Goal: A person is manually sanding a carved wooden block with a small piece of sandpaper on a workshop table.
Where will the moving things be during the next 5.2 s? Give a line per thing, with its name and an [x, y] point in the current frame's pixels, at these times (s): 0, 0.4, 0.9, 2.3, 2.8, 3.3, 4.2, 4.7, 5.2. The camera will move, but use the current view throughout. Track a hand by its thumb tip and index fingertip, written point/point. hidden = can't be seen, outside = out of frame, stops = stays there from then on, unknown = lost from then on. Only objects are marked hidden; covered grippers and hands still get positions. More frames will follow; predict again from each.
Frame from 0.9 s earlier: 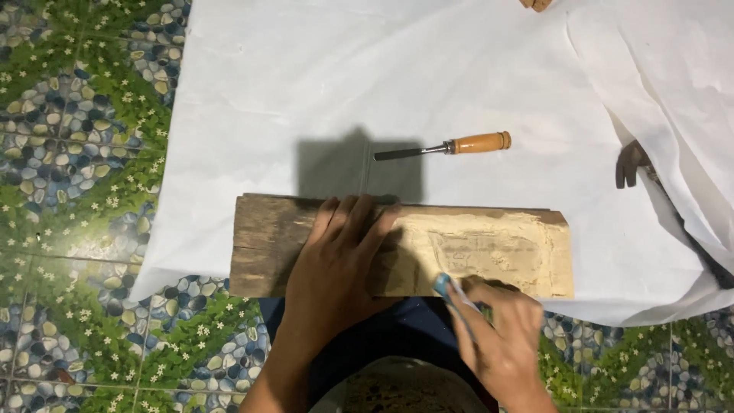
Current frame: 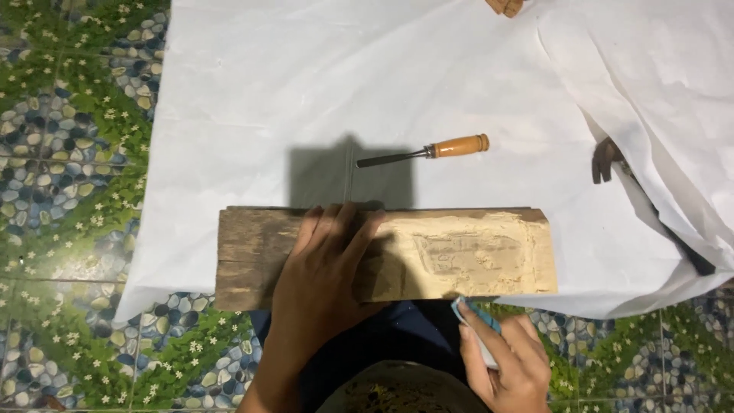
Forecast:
small folded blue and white sandpaper: [476, 320] [504, 310] [537, 325] [550, 285] [542, 241] [545, 255] [535, 229] [502, 205] [514, 212]
left hand: [404, 304]/[379, 215] [406, 303]/[385, 214] [404, 308]/[384, 213] [410, 301]/[388, 212] [399, 300]/[386, 208] [399, 298]/[386, 210] [425, 294]/[389, 196] stops
right hand: [460, 327]/[462, 305] [490, 320]/[495, 299] [515, 329]/[515, 308] [545, 305]/[541, 285] [532, 261]/[532, 240] [536, 267]/[534, 251] [531, 248]/[533, 227] [510, 232]/[505, 212] [523, 234]/[513, 214]

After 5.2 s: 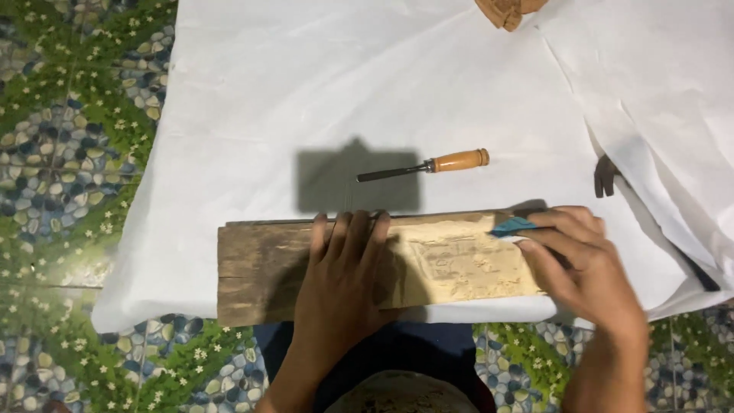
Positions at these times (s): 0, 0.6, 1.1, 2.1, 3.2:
small folded blue and white sandpaper: [513, 228] [525, 229] [514, 228] [529, 236] [533, 241]
right hand: [521, 251]/[512, 231] [529, 255]/[523, 232] [524, 256]/[516, 233] [538, 260]/[527, 243] [541, 265]/[536, 254]

